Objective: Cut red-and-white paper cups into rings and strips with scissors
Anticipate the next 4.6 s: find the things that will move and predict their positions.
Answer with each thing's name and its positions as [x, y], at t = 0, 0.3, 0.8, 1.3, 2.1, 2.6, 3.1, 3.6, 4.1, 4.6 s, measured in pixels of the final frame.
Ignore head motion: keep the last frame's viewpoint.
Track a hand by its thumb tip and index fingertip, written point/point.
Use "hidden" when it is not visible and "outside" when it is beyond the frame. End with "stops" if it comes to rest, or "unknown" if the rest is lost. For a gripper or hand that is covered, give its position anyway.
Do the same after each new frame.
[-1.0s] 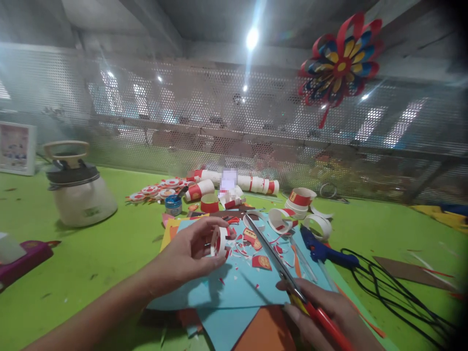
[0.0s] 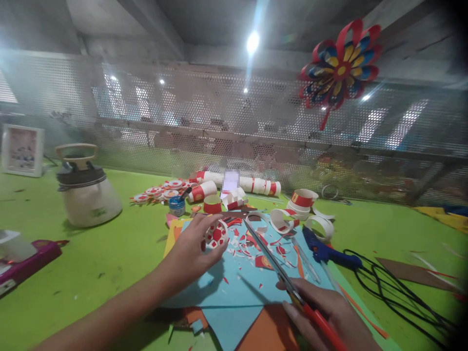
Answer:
red-handled scissors: [291, 287] [291, 290] [290, 291] [290, 292] [311, 274] [279, 260] [291, 256] [280, 266] [283, 270] [288, 274]
red-and-white paper cup base: [216, 236] [219, 238] [222, 239] [223, 233] [231, 248] [249, 268] [263, 280] [258, 296] [261, 295] [257, 295]
left hand: [223, 240]/[226, 217] [227, 248]/[221, 223] [231, 250]/[222, 230] [231, 241]/[229, 223] [229, 269]/[236, 227] [249, 295]/[246, 229] [255, 305]/[253, 243] [246, 276]/[263, 265] [257, 274]/[275, 278] [245, 277]/[261, 266]
right hand: [287, 304]/[275, 292] [285, 306]/[271, 290] [284, 305]/[278, 306] [286, 306]/[281, 312] [304, 297]/[288, 272] [267, 271]/[253, 260] [274, 263]/[259, 252] [265, 278]/[258, 264] [267, 287]/[268, 278] [274, 278]/[270, 260]

